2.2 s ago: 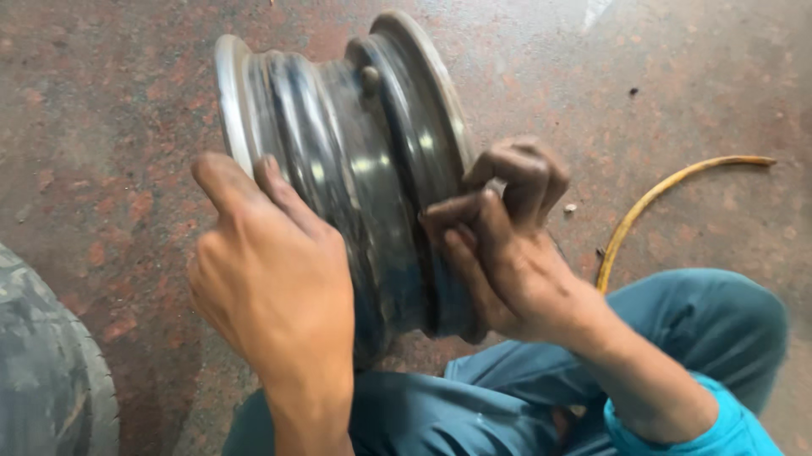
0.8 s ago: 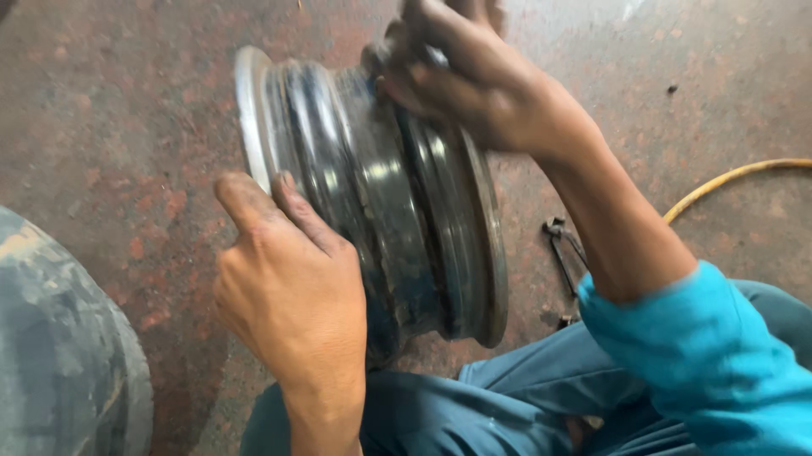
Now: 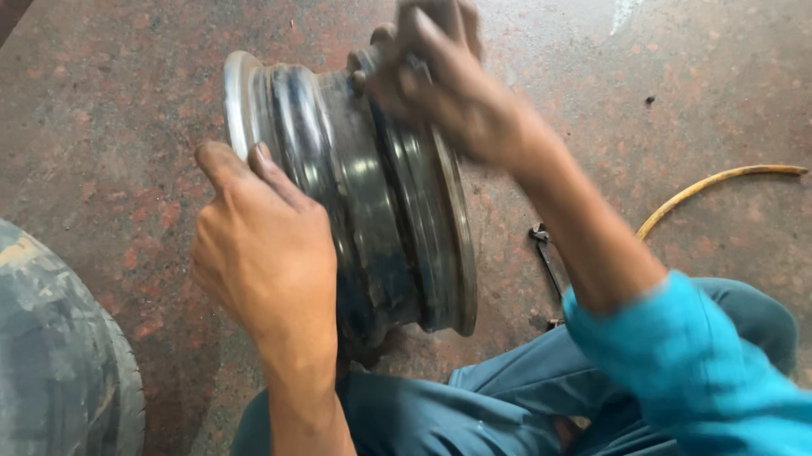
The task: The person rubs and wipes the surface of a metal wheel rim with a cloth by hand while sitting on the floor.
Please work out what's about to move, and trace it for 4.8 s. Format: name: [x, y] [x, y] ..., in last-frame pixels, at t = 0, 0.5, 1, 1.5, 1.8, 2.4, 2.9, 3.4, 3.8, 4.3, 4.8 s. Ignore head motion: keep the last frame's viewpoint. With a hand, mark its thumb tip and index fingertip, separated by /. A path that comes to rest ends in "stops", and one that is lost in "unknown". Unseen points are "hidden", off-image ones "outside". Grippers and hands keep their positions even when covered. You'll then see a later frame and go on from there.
metal wheel rim: [355, 196] [353, 197] [369, 220] [375, 207] [373, 198] [364, 171] [357, 167] [363, 170] [368, 182] [373, 155] [360, 144]
small brown abrasive cloth: [370, 91] [367, 91] [363, 92] [401, 104] [387, 113] [410, 150] [420, 222] [403, 114] [393, 72] [416, 140] [430, 208]
left hand: [262, 152]/[245, 170] [262, 161]/[250, 181] [287, 216]/[276, 235] [305, 234]/[292, 243] [316, 236]/[290, 239] [274, 150]/[259, 157] [278, 139]/[266, 150] [279, 138]/[264, 150] [286, 169]/[268, 180] [286, 126]/[270, 132] [272, 111]/[262, 124]
right hand: [410, 101]/[397, 65] [409, 112]/[393, 78] [388, 91]/[369, 57] [403, 93]/[394, 65] [395, 114]/[391, 85] [431, 149]/[416, 128] [432, 210]/[419, 201] [417, 121]/[412, 115] [409, 46]/[397, 45] [444, 142]/[426, 131] [446, 201]/[433, 190]

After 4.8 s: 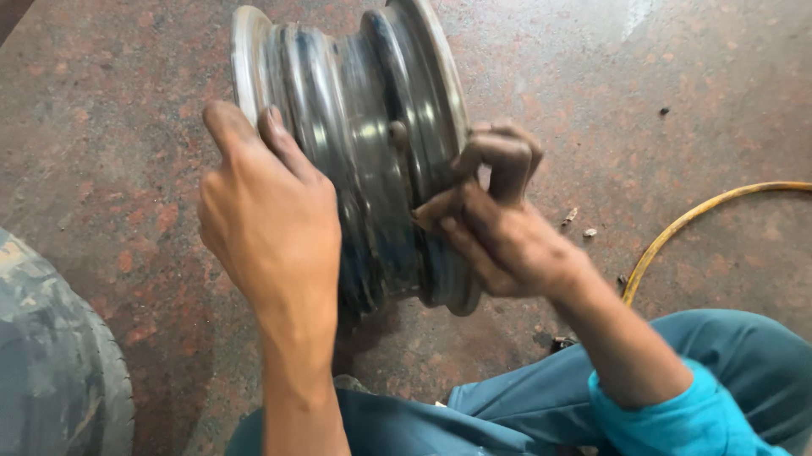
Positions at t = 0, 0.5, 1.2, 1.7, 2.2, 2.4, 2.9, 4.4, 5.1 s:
metal wheel rim: [359, 152] [371, 160] [393, 227] [375, 215] [364, 180] [362, 185] [358, 184] [385, 164] [391, 172]
small brown abrasive cloth: [429, 218] [491, 97] [496, 247] [487, 218] [472, 191] [466, 181] [452, 205] [457, 236] [461, 236]
left hand: [270, 117]/[260, 130] [295, 160]/[278, 175] [305, 203]/[275, 199] [283, 163]/[260, 166] [250, 72]/[222, 67] [261, 104]/[241, 103] [264, 133]/[249, 142] [308, 128]/[287, 128] [311, 134]/[290, 127]
right hand: [445, 211]/[433, 199] [509, 32]/[495, 30] [514, 235]/[508, 227] [500, 209]/[505, 204] [423, 63]/[431, 35] [457, 162]/[468, 147] [444, 187]/[456, 175] [465, 237]/[478, 212] [466, 230]/[460, 211]

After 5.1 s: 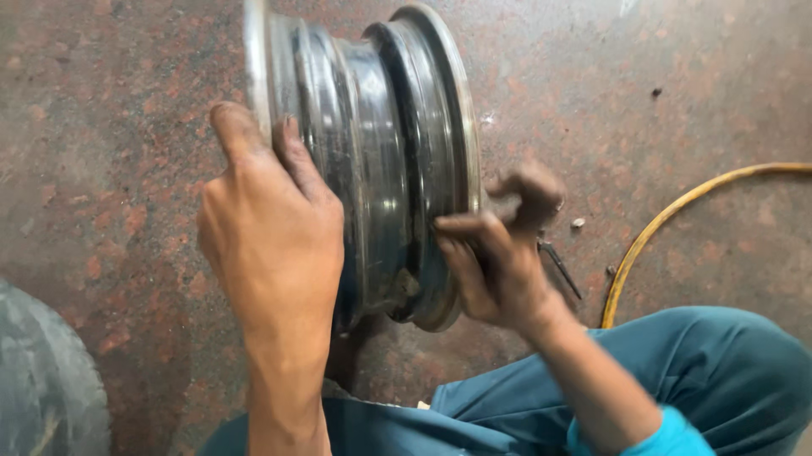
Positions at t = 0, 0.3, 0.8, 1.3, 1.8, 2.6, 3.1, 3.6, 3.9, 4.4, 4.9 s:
metal wheel rim: [368, 167] [356, 167] [363, 157] [339, 196] [335, 227] [300, 161] [312, 177] [311, 168] [316, 174] [319, 167] [311, 149]
small brown abrasive cloth: [441, 233] [384, 43] [425, 84] [417, 244] [387, 121] [406, 132] [338, 50] [401, 186] [335, 51] [345, 62] [399, 23]
left hand: [280, 127]/[259, 121] [274, 129]/[253, 133] [283, 135]/[250, 119] [269, 217]/[251, 229] [264, 281]/[258, 295] [279, 234]/[231, 230] [244, 199]/[200, 187] [245, 192]/[204, 181] [238, 187]/[196, 177] [234, 173]/[206, 166] [250, 184]/[202, 174]
right hand: [447, 227]/[440, 206] [382, 35]/[385, 25] [431, 88]/[425, 68] [423, 228]/[418, 205] [390, 133]/[389, 124] [424, 138]/[418, 125] [352, 67]/[349, 58] [415, 188]/[402, 178] [343, 43]/[331, 38] [357, 57]/[351, 45] outside

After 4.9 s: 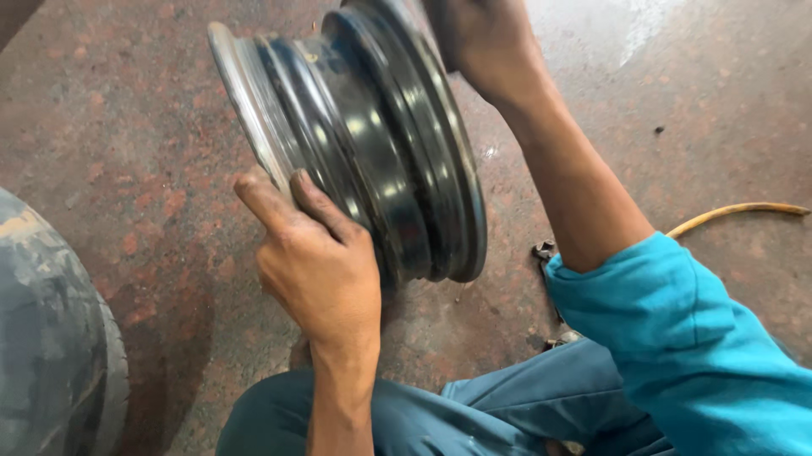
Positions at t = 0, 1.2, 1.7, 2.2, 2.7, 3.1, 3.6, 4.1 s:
metal wheel rim: [359, 149] [360, 168] [351, 153] [355, 146] [350, 138] [348, 139] [348, 129] [355, 137]
small brown abrasive cloth: [444, 44] [458, 182] [435, 121] [449, 152] [452, 181] [452, 186] [445, 129] [424, 84]
left hand: [303, 176]/[262, 164] [288, 164]/[270, 155] [289, 166]/[271, 161] stops
right hand: outside [466, 196]/[462, 174] [459, 147]/[448, 127] [457, 168]/[445, 145] [458, 189]/[449, 173] [453, 194]/[451, 178] [453, 137]/[444, 122] [437, 101]/[432, 86]

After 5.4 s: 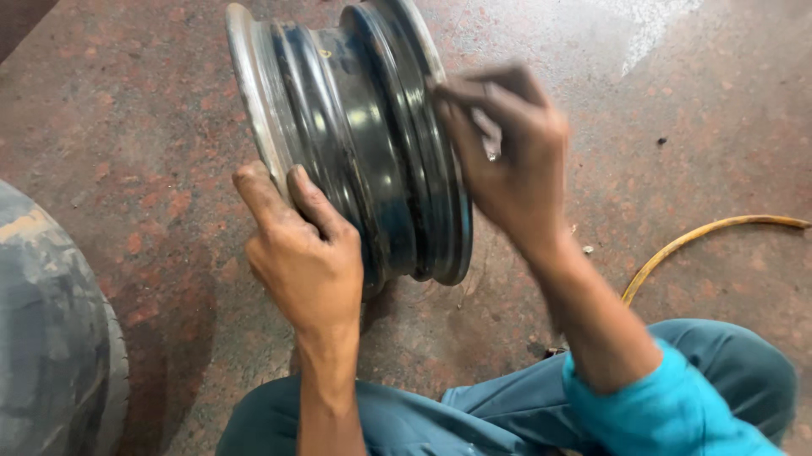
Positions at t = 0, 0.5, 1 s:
small brown abrasive cloth: [438, 95] [441, 144] [457, 206]
left hand: [294, 171]/[276, 166] [293, 197]/[267, 194] [282, 174]/[261, 169]
right hand: [444, 108]/[440, 93] [444, 162]/[436, 148] [451, 209]/[452, 197]

